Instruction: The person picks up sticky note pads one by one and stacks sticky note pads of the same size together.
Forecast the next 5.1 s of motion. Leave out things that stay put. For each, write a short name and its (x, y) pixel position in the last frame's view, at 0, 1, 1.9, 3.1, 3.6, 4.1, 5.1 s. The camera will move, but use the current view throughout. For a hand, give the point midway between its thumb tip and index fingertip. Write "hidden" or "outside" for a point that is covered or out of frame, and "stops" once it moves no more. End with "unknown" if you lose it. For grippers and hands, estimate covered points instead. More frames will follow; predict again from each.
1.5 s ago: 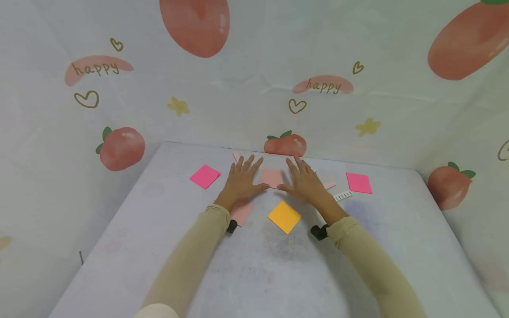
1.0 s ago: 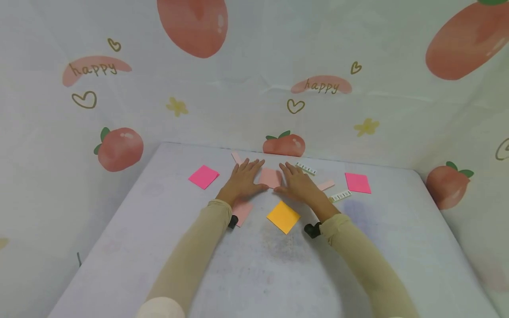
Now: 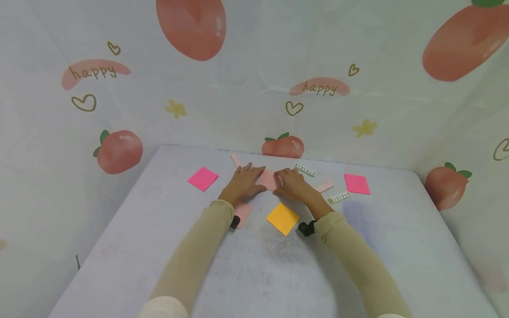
light pink square sticky note pad: (268, 180) (269, 179) (273, 182) (280, 184) stops
right hand: (273, 184) (274, 182) (278, 176) (284, 186) stops

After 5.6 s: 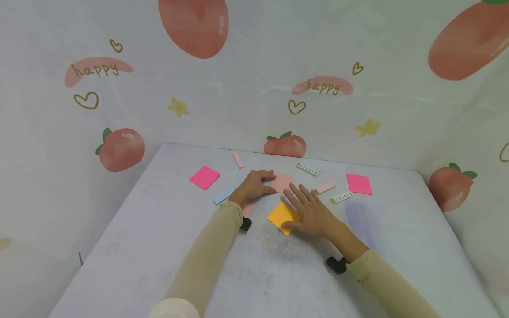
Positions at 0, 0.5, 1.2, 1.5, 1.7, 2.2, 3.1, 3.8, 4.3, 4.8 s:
orange square sticky note pad: (283, 218) (283, 218) (281, 220) (280, 221) (280, 222) (281, 221) (285, 219) (288, 210) (289, 201) (292, 195)
right hand: (282, 209) (280, 222) (277, 229) (278, 231) (279, 231) (280, 230) (279, 223) (283, 213) (286, 204) (289, 196)

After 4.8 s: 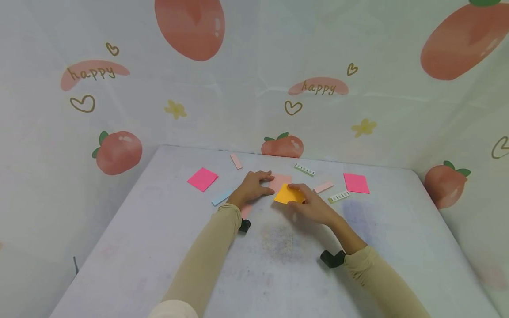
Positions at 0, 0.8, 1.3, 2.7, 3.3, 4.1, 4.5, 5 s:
orange square sticky note pad: (289, 195) (288, 188) (288, 183) (286, 179) (279, 180) stops
left hand: (273, 185) (272, 185) (273, 185) (275, 181) (269, 173) stops
right hand: (287, 196) (286, 189) (287, 184) (282, 179) (284, 179) (285, 184) stops

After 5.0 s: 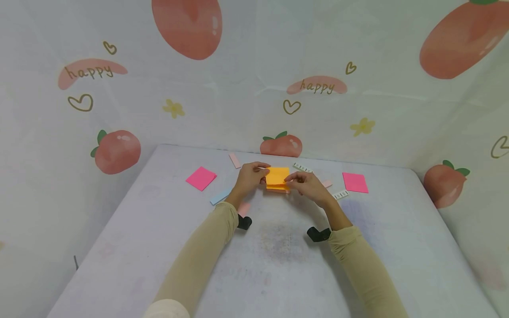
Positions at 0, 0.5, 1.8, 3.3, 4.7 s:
right hand: (284, 183) (287, 173) (281, 182) (284, 185) (288, 167)

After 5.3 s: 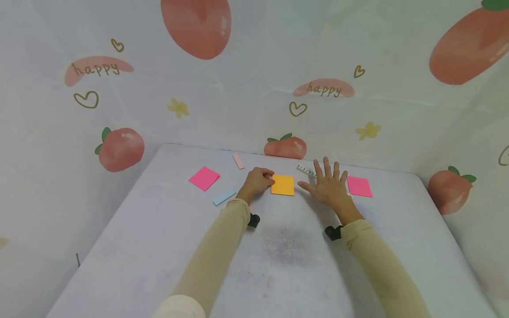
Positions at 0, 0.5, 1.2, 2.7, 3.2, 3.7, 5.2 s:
hot pink square sticky note pad: (360, 186) (360, 186) (360, 186) (362, 185) (364, 188) (366, 192) (370, 195)
right hand: (306, 172) (327, 175) (345, 178) (361, 186) (365, 193) (365, 194) (375, 185)

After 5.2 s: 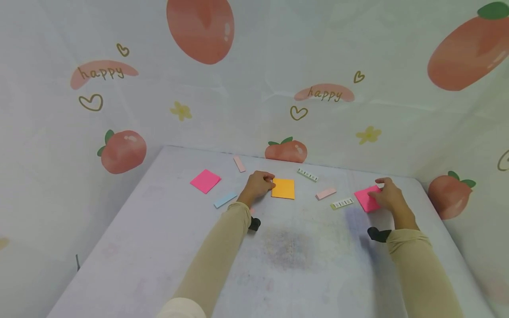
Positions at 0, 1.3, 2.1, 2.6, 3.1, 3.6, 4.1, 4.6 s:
hot pink square sticky note pad: (370, 199) (336, 186) (313, 182) (304, 181) (299, 180) (294, 181) (291, 181) (289, 181)
right hand: (375, 188) (338, 173) (317, 170) (309, 169) (304, 170) (300, 171) (298, 172) (296, 174)

